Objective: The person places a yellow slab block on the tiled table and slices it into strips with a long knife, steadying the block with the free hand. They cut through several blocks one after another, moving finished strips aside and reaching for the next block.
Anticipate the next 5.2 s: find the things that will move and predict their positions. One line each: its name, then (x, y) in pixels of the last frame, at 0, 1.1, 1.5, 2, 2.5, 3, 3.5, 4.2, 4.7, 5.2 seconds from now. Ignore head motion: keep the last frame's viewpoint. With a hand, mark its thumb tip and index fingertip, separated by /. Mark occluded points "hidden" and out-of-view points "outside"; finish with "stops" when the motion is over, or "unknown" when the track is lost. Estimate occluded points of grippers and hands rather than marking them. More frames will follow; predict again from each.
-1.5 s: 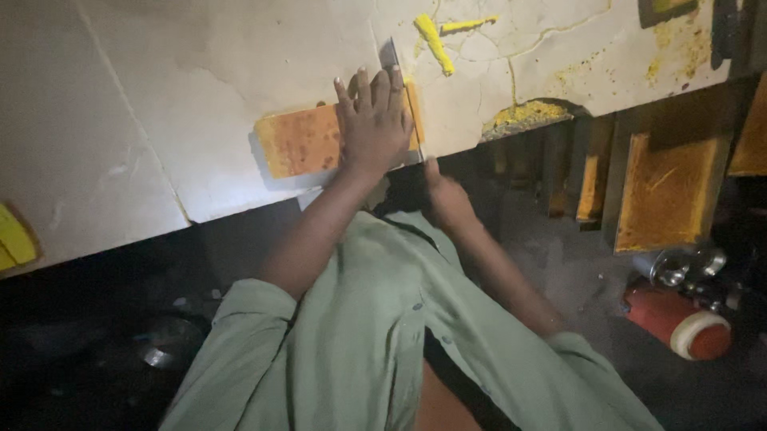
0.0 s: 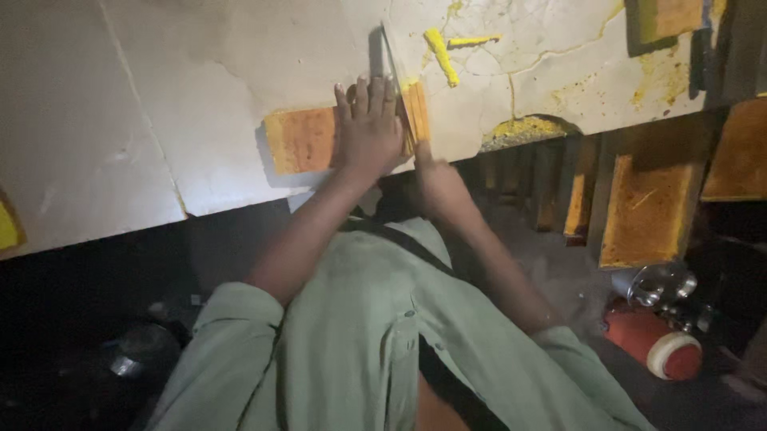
long knife: (399, 90) (412, 173) (379, 73) (388, 121) (402, 172) (373, 111) (365, 80) (358, 79) (369, 129) (385, 176)
left hand: (397, 120)/(385, 77) (389, 127)/(377, 84) (384, 117)/(371, 72) (383, 122)/(367, 77) (379, 125)/(366, 81) (372, 123)/(357, 83) (367, 120)/(352, 80) (359, 120)/(343, 78) (360, 126)/(342, 82) (355, 128)/(338, 87)
right hand: (410, 184)/(422, 146) (418, 250)/(432, 211) (385, 170)/(398, 137) (401, 203)/(412, 163) (404, 250)/(419, 211) (380, 201)/(394, 160) (373, 174)/(384, 135) (366, 176)/(380, 135) (389, 213)/(395, 171) (402, 246)/(406, 210)

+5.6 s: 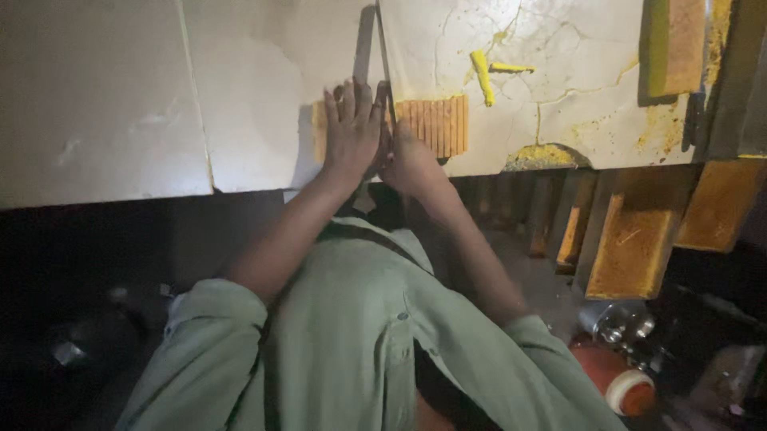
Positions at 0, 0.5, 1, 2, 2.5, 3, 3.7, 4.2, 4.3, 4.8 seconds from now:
long knife: (387, 72) (389, 108) (391, 155) (377, 88) (380, 132) (386, 177) (376, 167) (370, 170) (373, 173) (362, 146)
left hand: (386, 121)/(379, 80) (386, 130)/(377, 83) (382, 130)/(372, 85) (373, 121)/(365, 76) (373, 131)/(363, 86) (366, 131)/(356, 88) (362, 130)/(351, 87) (354, 127)/(345, 84) stops
right hand: (380, 173)/(397, 138) (393, 196)/(409, 161) (396, 221)/(399, 222) (377, 180)/(387, 140) (383, 217)/(394, 180) (385, 240)/(393, 218) (379, 241)/(383, 212) (359, 249)/(378, 195) (373, 239)/(377, 214) (363, 234)/(377, 186)

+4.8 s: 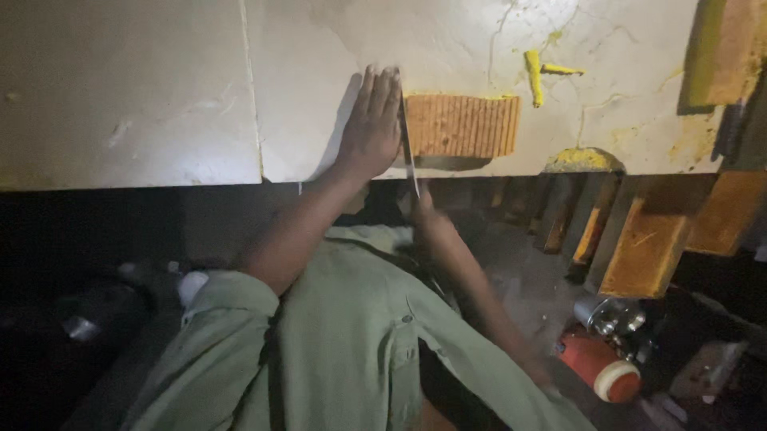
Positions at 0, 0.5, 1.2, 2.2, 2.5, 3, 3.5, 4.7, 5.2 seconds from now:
long knife: (409, 141) (396, 63) (390, 78) (385, 130) (391, 66) (378, 131) (375, 85) (480, 30) outside
yellow slab block with brown top: (436, 126) (438, 122) (438, 122) (437, 124) (442, 122) (438, 127) (438, 122) (404, 120) outside
left hand: (397, 120)/(393, 76) (390, 114)/(388, 67) (386, 115)/(383, 68) (380, 121)/(375, 73) (373, 114)/(361, 70) (370, 120)/(363, 77) (360, 106)/(345, 76) (362, 167)/(333, 115) (189, 59)/(111, 20)
right hand: (405, 230)/(420, 182) (391, 167)/(405, 133) (386, 187)/(401, 150) (388, 215)/(397, 191) (377, 175)/(399, 138) (372, 227)/(393, 201) (374, 186)/(390, 156) (473, 121)/(481, 110) (264, 7)/outside

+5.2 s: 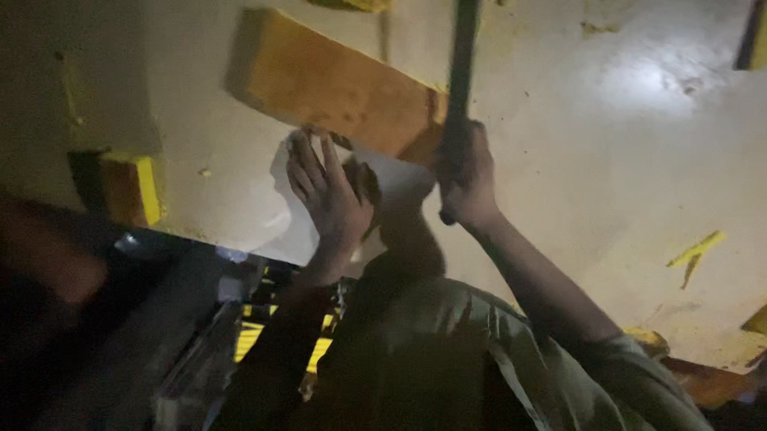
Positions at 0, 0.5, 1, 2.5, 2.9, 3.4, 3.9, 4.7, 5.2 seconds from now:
long knife: (461, 66) (415, 145) (584, 310) (690, 328) (618, 308) (566, 288) (572, 314) (548, 311) (610, 274)
yellow slab block with brown top: (348, 93) (254, 9) (254, 9) hidden hidden hidden hidden hidden hidden
yellow slab block with orange top: outside outside outside (714, 265) (548, 268) (532, 279) (532, 291) (528, 288) (537, 296)
left hand: (361, 170)/(317, 134) (350, 163)/(319, 128) (509, 301)/(523, 277) (681, 293)/(748, 257) (542, 302)/(588, 265) (557, 315)/(603, 279) (583, 306)/(609, 283) (574, 280)/(601, 262) (583, 302)/(602, 278)
right hand: (448, 164)/(449, 136) (447, 234)/(447, 220) (553, 353)/(563, 342) (655, 373)/(663, 365) (601, 352)/(611, 341) (535, 339)/(551, 323) (545, 362)/(560, 346) (519, 355)/(534, 347) (562, 326)/(584, 309)

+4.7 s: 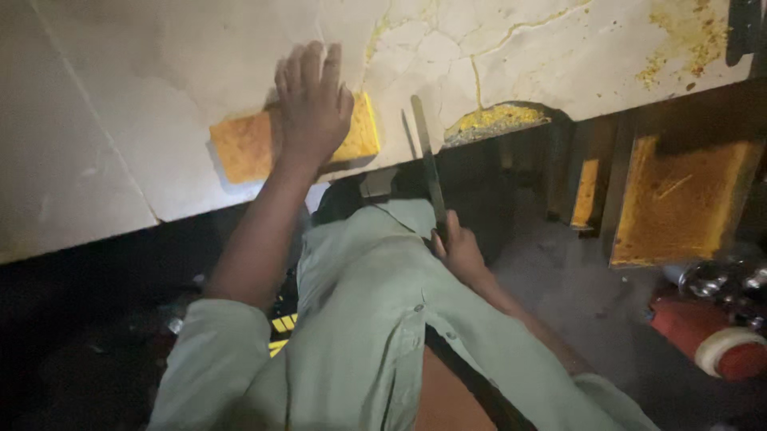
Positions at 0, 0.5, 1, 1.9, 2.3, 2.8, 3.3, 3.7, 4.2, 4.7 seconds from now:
long knife: (429, 165) (352, 62) (373, 75) (345, 89) (367, 90) (379, 150) (354, 163) (337, 67) (355, 113) (368, 163)
left hand: (353, 102)/(345, 59) (363, 115)/(344, 72) (364, 118)/(344, 72) (355, 121)/(336, 73) (356, 119)/(336, 73) (352, 126)/(333, 80) (345, 123)/(325, 78) (341, 118)/(316, 73) (340, 122)/(317, 76) (335, 126)/(312, 81)
right hand: (432, 232)/(442, 214) (375, 157)/(382, 123) (392, 170)/(400, 138) (366, 196)/(375, 154) (386, 191)/(397, 152) (391, 222)/(406, 213) (354, 246)/(366, 195) (356, 169)/(371, 130) (376, 197)/(380, 157) (378, 241)/(386, 207)

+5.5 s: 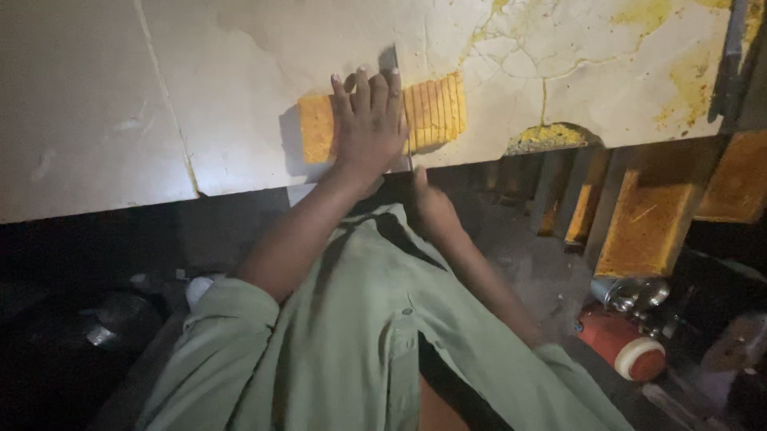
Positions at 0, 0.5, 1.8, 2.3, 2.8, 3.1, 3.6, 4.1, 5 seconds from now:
long knife: (405, 117) (415, 162) (406, 163) (380, 78) (378, 70) (375, 107) (366, 97) (417, 159) (390, 108)
yellow slab block with orange top: (381, 120) (382, 119) (385, 117) (384, 116) (384, 115) (382, 114) (381, 108) (371, 111) (378, 105)
left hand: (400, 117)/(390, 71) (398, 120)/(386, 73) (385, 120)/(373, 73) (380, 114)/(366, 69) (375, 106)/(360, 59) (367, 106)/(355, 62) (369, 107)/(355, 65) (355, 112)/(357, 64) (359, 106)/(349, 59)
right hand: (411, 209)/(423, 170) (410, 247)/(427, 210) (406, 240)/(419, 207) (388, 190)/(399, 141) (384, 171)/(398, 132) (380, 202)/(387, 167) (363, 188)/(381, 157) (385, 240)/(404, 218) (405, 197)/(410, 169)

